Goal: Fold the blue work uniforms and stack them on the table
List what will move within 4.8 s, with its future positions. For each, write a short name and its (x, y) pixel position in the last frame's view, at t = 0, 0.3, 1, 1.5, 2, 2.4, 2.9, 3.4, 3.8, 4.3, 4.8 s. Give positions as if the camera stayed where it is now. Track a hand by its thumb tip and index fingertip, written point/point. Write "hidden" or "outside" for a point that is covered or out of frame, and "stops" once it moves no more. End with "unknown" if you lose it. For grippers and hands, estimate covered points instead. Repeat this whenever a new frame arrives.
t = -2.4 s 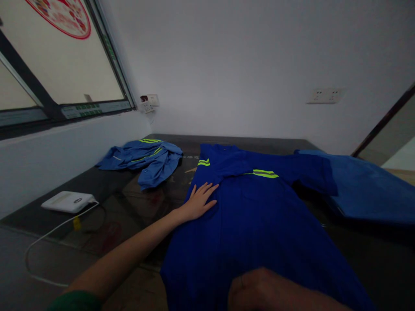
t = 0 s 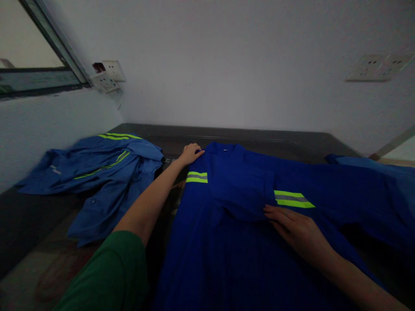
royal blue work shirt with reflective stripes: (250, 238) (251, 239) (253, 257) (261, 277) (258, 277) (261, 277) (262, 278) (260, 278) (261, 275) (261, 276) (258, 270)
left hand: (204, 150)/(201, 154) (202, 147)/(198, 144) (208, 204)/(212, 196) (221, 222)/(212, 216) (220, 228)/(213, 228) (221, 217)/(216, 219) (217, 211)/(223, 204) (216, 202)/(219, 203) (217, 201)/(221, 203) (221, 206)/(223, 206) (211, 195)/(218, 186)
right hand: (274, 220)/(263, 217) (272, 220)/(264, 218) (225, 210)/(219, 203) (223, 204)/(220, 202) (223, 201)/(218, 197) (226, 212)/(224, 211) (231, 215)/(224, 211) (232, 219)/(222, 211) (237, 220)/(227, 214) (231, 227)/(222, 223) (218, 207)/(218, 202)

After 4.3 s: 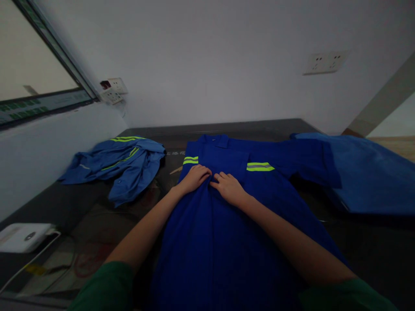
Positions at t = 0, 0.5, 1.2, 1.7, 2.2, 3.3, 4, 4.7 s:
left hand: (209, 175)/(211, 176) (202, 169)/(207, 164) (200, 168)/(201, 162) (197, 169)/(203, 165) (196, 169)/(203, 165) (202, 170)/(206, 163) (212, 178)/(214, 181) (209, 174)/(214, 175)
right hand: (215, 186)/(210, 186) (207, 177)/(207, 173) (209, 179)/(208, 180) (202, 175)/(203, 171) (198, 173)/(203, 171) (218, 187)/(210, 183) (207, 197)/(211, 206) (207, 192)/(210, 190)

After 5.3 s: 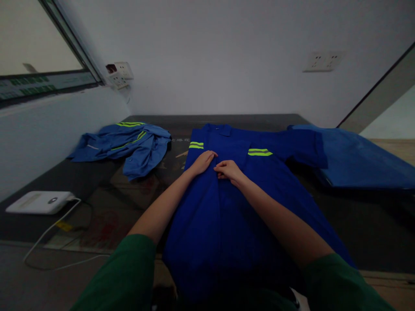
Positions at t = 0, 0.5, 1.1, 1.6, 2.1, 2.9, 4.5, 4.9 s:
royal blue work shirt with reflective stripes: (241, 190) (240, 190) (241, 190) (243, 192) (244, 195) (244, 196) (245, 201) (243, 203)
left hand: (213, 155)/(218, 158) (213, 155)/(218, 158) (217, 160)/(219, 159) (217, 160)/(219, 159) (217, 160)/(219, 158) (217, 160)/(219, 158) (217, 174)/(221, 170) (222, 261)/(222, 221)
right hand: (213, 170)/(216, 168) (213, 171)/(218, 166) (207, 183)/(213, 173) (213, 212)/(209, 202) (213, 253)/(205, 244) outside outside (218, 217)/(211, 206)

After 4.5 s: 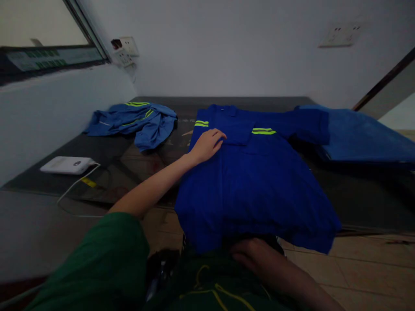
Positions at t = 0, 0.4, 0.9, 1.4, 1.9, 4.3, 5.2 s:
royal blue work shirt with reflective stripes: (245, 167) (244, 168) (240, 168) (241, 167) (236, 167) (228, 166) (228, 166)
left hand: (221, 145)/(224, 142) (222, 214)/(224, 184) (214, 214)/(229, 198) (212, 222)/(229, 203) (215, 137)/(216, 134) (257, 88)/(256, 72) (219, 173)/(223, 154)
right hand: (234, 256)/(229, 264) (220, 176)/(214, 169) (212, 143)/(216, 135) (212, 143)/(215, 135) (217, 148)/(218, 139) unknown

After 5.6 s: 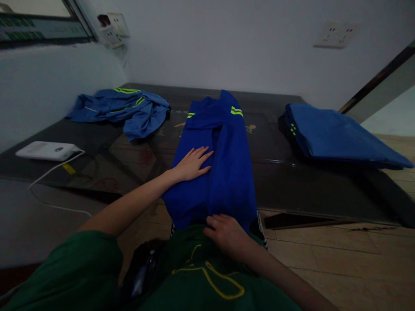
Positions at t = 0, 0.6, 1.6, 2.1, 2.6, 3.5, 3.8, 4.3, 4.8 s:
royal blue work shirt with reflective stripes: (213, 158) (214, 157) (211, 162) (210, 155) (210, 148) (213, 146) stops
left hand: (210, 168)/(213, 152) (217, 158)/(217, 142) (206, 114)/(209, 113) (204, 126)/(206, 125) (208, 128)/(207, 128) (195, 110)/(197, 110) (204, 112)/(201, 116) (197, 104)/(195, 101) (192, 118)/(193, 112)
right hand: (208, 234)/(207, 236) (251, 235)/(247, 235) (242, 218)/(235, 211) unknown

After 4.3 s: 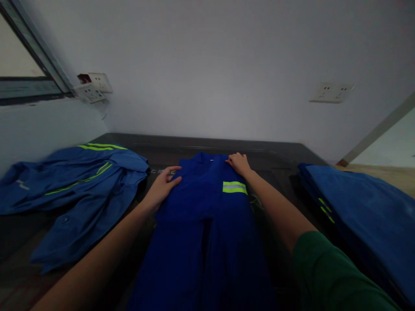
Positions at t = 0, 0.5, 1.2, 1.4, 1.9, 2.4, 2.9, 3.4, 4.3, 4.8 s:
royal blue work shirt with reflective stripes: (206, 232) (206, 233) (203, 238) (203, 240) (204, 242) (204, 241) (205, 242) (205, 243) (205, 233) (205, 223)
left hand: (182, 179)/(181, 170) (175, 196)/(176, 185) (187, 223)/(206, 201) (190, 220)/(204, 200) (198, 222)/(209, 205) (203, 230)/(211, 212) (204, 229)/(210, 212) (195, 241)/(207, 223) (192, 190)/(192, 178) (188, 164)/(192, 159)
right hand: (226, 160)/(229, 162) (226, 161)/(227, 160) (213, 198)/(208, 198) (217, 220)/(206, 225) (219, 213)/(214, 218) (211, 214)/(209, 211) (210, 211)/(205, 211) (208, 212)/(212, 214) (208, 214)/(199, 199) (224, 172)/(220, 167)

